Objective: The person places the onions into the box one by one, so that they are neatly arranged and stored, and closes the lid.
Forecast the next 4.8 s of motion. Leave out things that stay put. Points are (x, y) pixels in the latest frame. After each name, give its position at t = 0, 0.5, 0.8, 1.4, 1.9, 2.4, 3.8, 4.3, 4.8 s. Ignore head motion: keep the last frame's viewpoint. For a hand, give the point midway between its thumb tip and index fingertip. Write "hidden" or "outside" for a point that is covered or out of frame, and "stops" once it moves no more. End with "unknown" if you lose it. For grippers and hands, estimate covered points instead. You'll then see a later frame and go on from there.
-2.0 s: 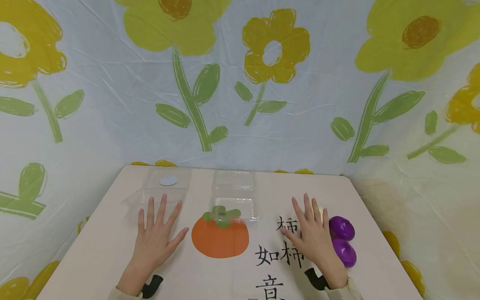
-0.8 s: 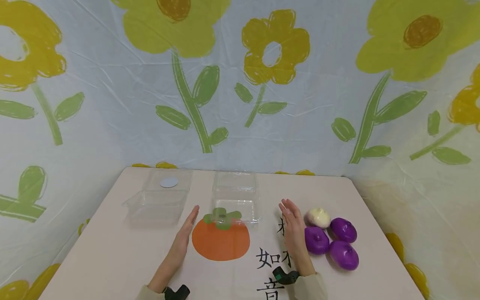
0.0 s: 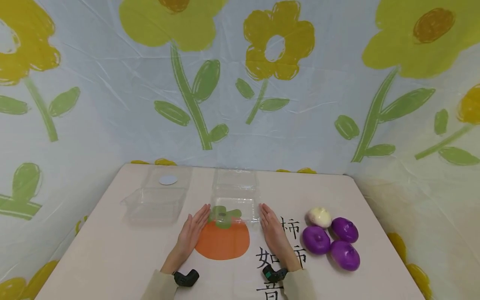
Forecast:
clear plastic clamshell box: (235, 202) (234, 202) (233, 205) (234, 211) (235, 218) (235, 222) stops
left hand: (200, 212) (201, 214) (206, 217) (208, 220) (209, 223) (210, 223) (215, 226) stops
right hand: (267, 210) (262, 213) (261, 214) (261, 219) (262, 224) (264, 227) (266, 223) (270, 218) (315, 204)

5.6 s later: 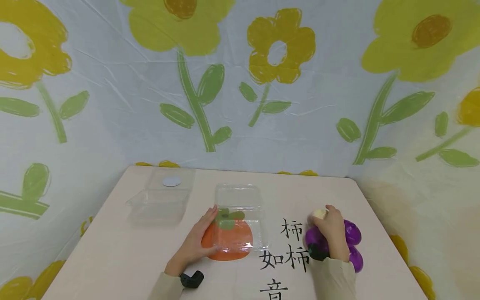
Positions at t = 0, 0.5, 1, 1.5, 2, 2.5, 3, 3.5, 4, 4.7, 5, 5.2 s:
white onion: (320, 217) (320, 217) (322, 213) (318, 206) (306, 201) (284, 201) (263, 208) (246, 221) (240, 225) (234, 225) (230, 225) (230, 225)
right hand: (323, 213) (321, 215) (324, 209) (320, 203) (307, 200) (284, 200) (262, 208) (244, 220) (238, 226) (231, 226) (227, 226) (226, 226)

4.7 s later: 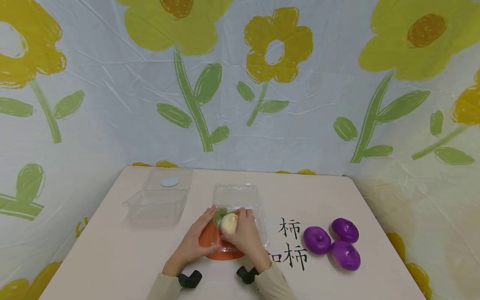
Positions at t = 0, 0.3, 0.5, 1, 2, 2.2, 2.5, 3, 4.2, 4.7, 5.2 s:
purple onion: (317, 240) (317, 240) (317, 240) (317, 240) (317, 240) (317, 240) (317, 240) (316, 240) (315, 239) (313, 237) (308, 232)
right hand: (229, 226) (225, 226) (225, 226) (226, 226) (284, 221) (301, 225) (314, 235) (317, 239) (316, 240) (314, 238) (311, 233)

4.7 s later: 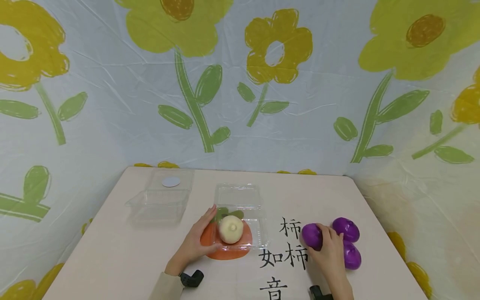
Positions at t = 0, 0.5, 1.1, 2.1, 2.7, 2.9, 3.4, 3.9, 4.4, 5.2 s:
purple onion: (313, 237) (309, 231) (296, 224) (270, 219) (253, 226) (252, 227) (251, 229) (251, 230) stops
right hand: (315, 238) (311, 232) (298, 226) (270, 221) (252, 227) (251, 227) (250, 230) (250, 231) (256, 218) (268, 214)

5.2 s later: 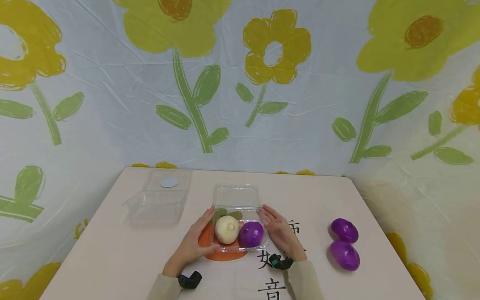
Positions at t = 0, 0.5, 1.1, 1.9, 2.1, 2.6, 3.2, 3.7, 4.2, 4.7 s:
right hand: (267, 215) (264, 216) (265, 215) (265, 213) (265, 213) (266, 214) (264, 216) (265, 217) (271, 225) (268, 236)

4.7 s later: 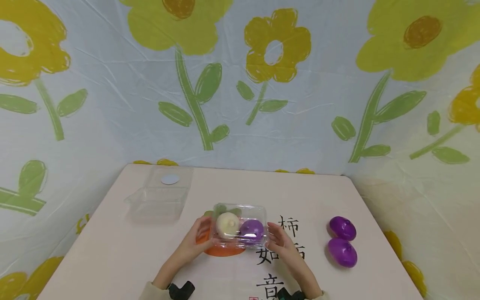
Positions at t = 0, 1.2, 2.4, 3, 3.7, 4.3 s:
clear plastic clamshell box: (240, 226) (239, 225) (239, 225) (238, 225) (238, 225) (237, 214)
white onion: (228, 225) (226, 225) (226, 225) (226, 225) (227, 224) (226, 215)
purple onion: (252, 231) (250, 229) (250, 229) (250, 229) (250, 229) (249, 219)
left hand: (214, 230) (216, 245) (218, 245) (216, 246) (217, 246) (218, 231)
right hand: (267, 233) (264, 247) (263, 247) (262, 247) (262, 247) (259, 234)

